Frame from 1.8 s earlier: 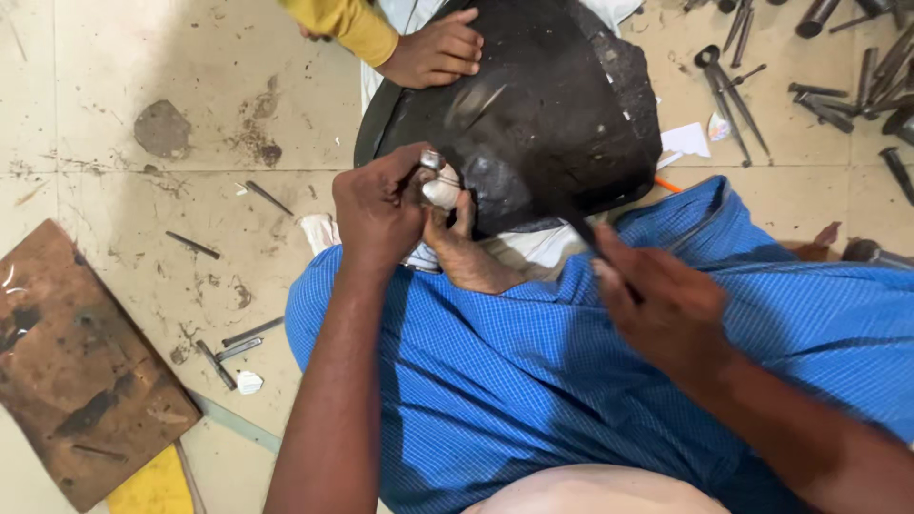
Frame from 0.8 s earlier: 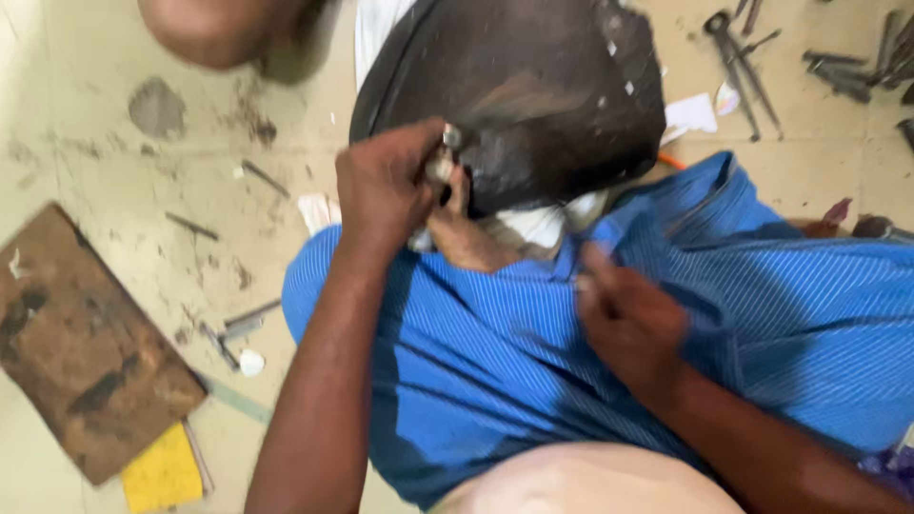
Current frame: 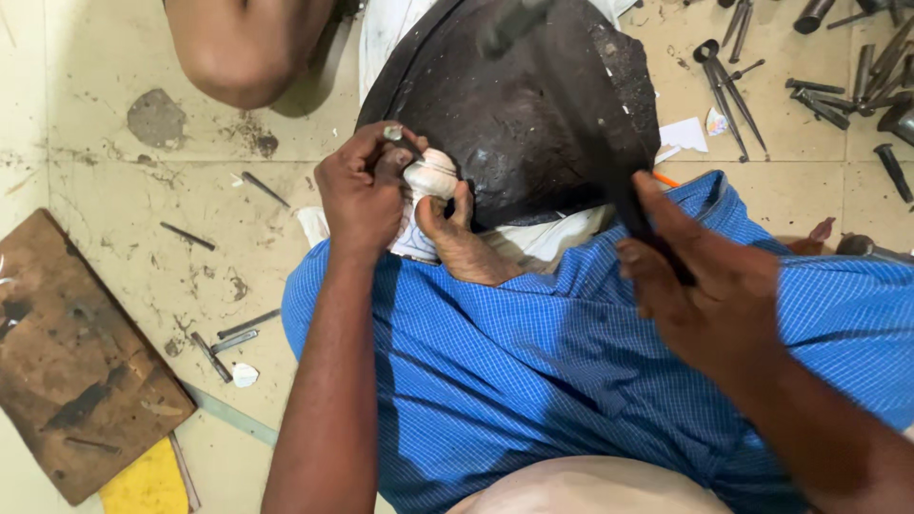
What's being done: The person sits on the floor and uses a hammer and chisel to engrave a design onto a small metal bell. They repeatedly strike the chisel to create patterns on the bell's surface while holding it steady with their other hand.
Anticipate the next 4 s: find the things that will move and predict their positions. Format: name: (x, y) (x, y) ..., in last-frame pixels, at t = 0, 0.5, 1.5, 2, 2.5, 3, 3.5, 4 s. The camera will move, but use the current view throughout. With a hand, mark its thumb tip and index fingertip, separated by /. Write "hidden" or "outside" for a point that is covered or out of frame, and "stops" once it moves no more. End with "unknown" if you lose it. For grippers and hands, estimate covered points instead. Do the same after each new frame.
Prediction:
dark-handled hammer: (588, 136) (560, 153) (649, 157) (632, 172) (618, 166) (561, 156) (590, 153) (548, 202)
small steel chisel: (404, 143) (430, 150) (364, 214) (345, 192) (399, 137) (424, 143) (432, 151) (450, 159)
left hand: (405, 156)/(411, 140) (424, 164)/(427, 144) (369, 199)/(361, 192) (358, 198)/(357, 199) (398, 154)/(402, 132) (415, 154)/(422, 127) (419, 173)/(429, 143) (443, 179)/(450, 144)
right hand: (638, 253)/(651, 187) (585, 265)/(579, 205) (651, 252)/(665, 207) (640, 260)/(652, 214) (638, 262)/(649, 212) (611, 237)/(613, 178) (601, 256)/(616, 206) (589, 286)/(603, 247)

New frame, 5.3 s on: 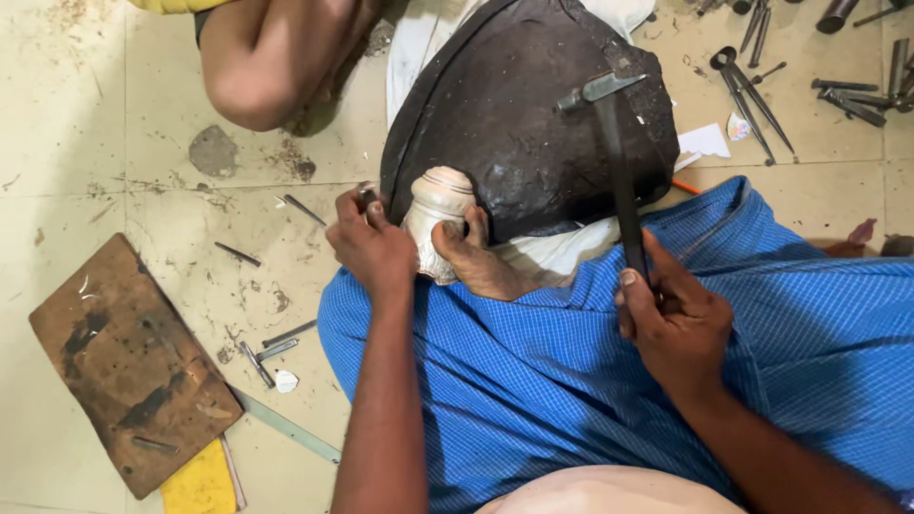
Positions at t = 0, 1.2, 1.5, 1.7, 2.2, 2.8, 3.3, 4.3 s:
dark-handled hammer: (621, 178) (587, 171) (579, 208) (618, 181) (572, 217) (601, 196) (611, 192) (530, 190)
small steel chisel: (367, 198) (444, 167) (458, 174) (460, 166) (469, 175) (352, 208) (362, 193) (426, 153)
small silvery metal bell: (436, 218) (453, 222) (453, 222) (453, 222) (453, 222) (429, 209) (424, 212) (411, 212)
left hand: (371, 205)/(365, 197) (437, 178)/(439, 155) (449, 178)/(449, 156) (453, 181)/(456, 158) (456, 183)/(465, 151) (371, 201)/(367, 198) (363, 199)/(355, 189) (415, 164)/(424, 137)
right hand: (629, 281)/(641, 236) (611, 281)/(624, 229) (606, 298)/(613, 256) (611, 297)/(621, 263) (593, 301)/(606, 264) (612, 290)/(620, 246) (619, 288)/(630, 243) (587, 262)/(588, 214)

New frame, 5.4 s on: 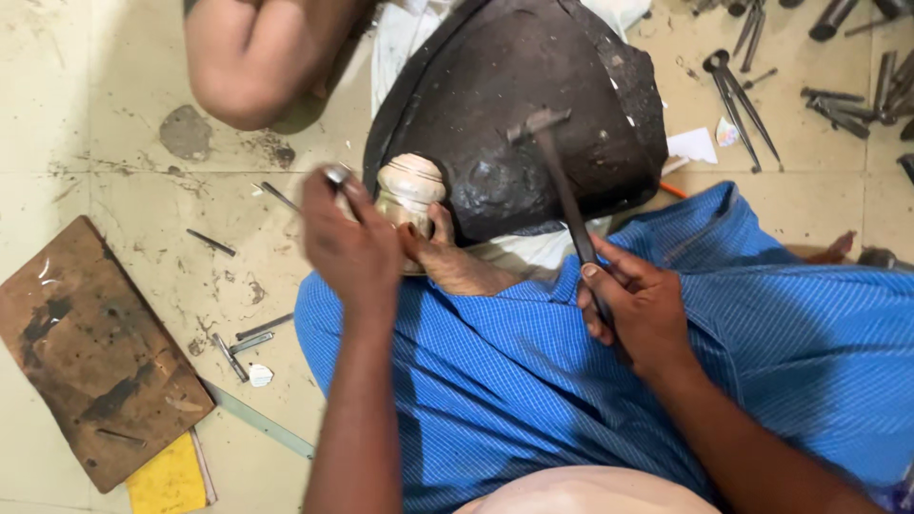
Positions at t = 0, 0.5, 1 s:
small steel chisel: (341, 188) (356, 178) (399, 240)
small silvery metal bell: (407, 204) (409, 207) (427, 231)
left hand: (359, 169)/(349, 152) (369, 183)/(346, 176) (407, 238)/(392, 227)
right hand: (590, 272)/(587, 236) (551, 254)/(562, 204) (444, 266)/(453, 220)

